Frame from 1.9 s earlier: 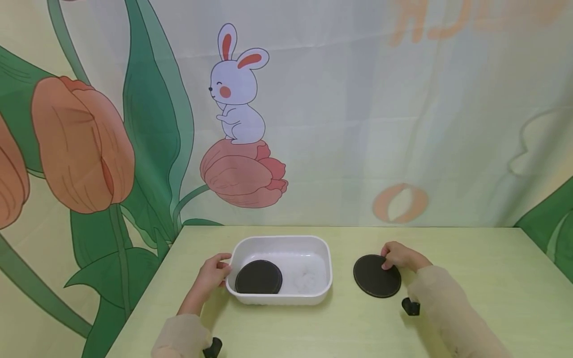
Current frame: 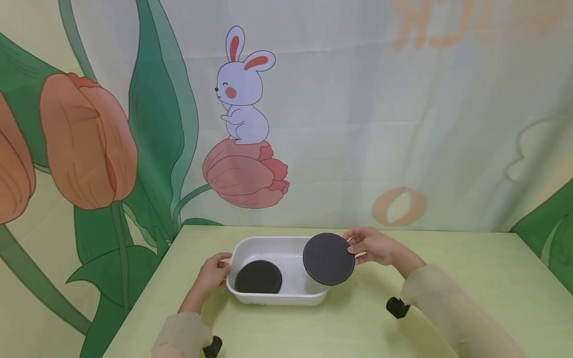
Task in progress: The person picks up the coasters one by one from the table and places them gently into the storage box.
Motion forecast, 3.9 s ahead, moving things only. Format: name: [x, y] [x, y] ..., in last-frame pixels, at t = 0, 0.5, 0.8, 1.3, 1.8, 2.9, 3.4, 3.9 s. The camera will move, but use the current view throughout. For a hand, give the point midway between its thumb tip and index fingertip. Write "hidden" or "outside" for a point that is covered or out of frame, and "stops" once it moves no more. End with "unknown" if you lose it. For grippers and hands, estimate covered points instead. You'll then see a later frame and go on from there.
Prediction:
round black coaster: [329, 259] [296, 253] [283, 257] [267, 266] [259, 272] [258, 277] stops
right hand: [340, 241] [312, 241] [299, 245] [285, 254] [277, 260] [279, 265] [286, 260] [298, 254]

